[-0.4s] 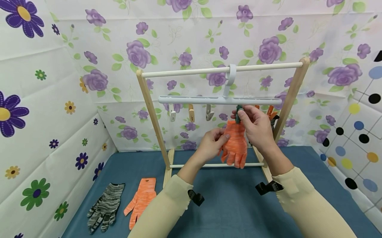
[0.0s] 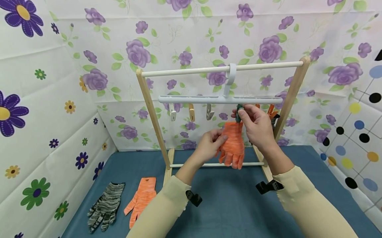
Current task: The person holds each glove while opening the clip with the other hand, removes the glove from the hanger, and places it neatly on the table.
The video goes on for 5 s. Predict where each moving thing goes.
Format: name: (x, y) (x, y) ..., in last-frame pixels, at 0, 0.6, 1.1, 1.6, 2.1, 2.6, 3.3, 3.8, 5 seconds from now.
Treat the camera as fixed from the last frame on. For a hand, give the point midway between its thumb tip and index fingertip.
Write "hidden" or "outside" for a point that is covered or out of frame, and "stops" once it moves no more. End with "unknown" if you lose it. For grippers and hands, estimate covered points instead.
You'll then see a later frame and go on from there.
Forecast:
orange knit glove: (233, 145) (227, 148) (222, 151) (216, 154) (211, 156) (206, 160) (198, 164) (192, 168) (183, 185)
left hand: (224, 136) (219, 141) (214, 144) (208, 147) (203, 149) (198, 153) (191, 156) (185, 160) (177, 174)
right hand: (234, 109) (233, 110) (235, 109) (235, 109) (235, 110) (237, 113) (239, 117) (242, 125) (244, 148)

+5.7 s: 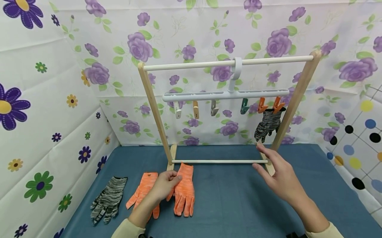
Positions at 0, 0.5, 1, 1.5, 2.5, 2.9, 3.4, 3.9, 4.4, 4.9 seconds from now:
left hand: (180, 175) (181, 177) (178, 180) (177, 180) (191, 162) (206, 153) (225, 142) (245, 130) (260, 121) (261, 122)
right hand: (252, 154) (252, 157) (254, 157) (259, 156) (272, 152) (276, 148) (280, 146) (282, 144) stops

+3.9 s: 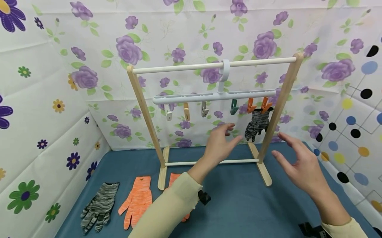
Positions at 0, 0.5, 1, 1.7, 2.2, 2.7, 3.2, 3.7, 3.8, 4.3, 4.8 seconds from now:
gray and black striped glove: (258, 122) (258, 122) (259, 122) (255, 130) (255, 138) (255, 144) (255, 146) (254, 147) (254, 147) (253, 148) (251, 150)
left hand: (235, 130) (249, 121) (251, 122) (247, 126) (246, 132) (247, 138) (246, 141) (246, 143) (246, 143) (245, 143) (243, 145)
right hand: (271, 142) (271, 142) (272, 142) (270, 138) (270, 130) (263, 123) (260, 122) stops

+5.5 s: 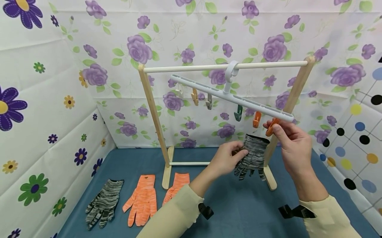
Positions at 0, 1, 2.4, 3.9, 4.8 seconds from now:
gray and black striped glove: (252, 156) (240, 161) (225, 167) (218, 185) (218, 196)
left hand: (243, 151) (231, 154) (217, 160) (211, 176) (210, 183)
right hand: (269, 123) (272, 120) (274, 128) (269, 149) (268, 157)

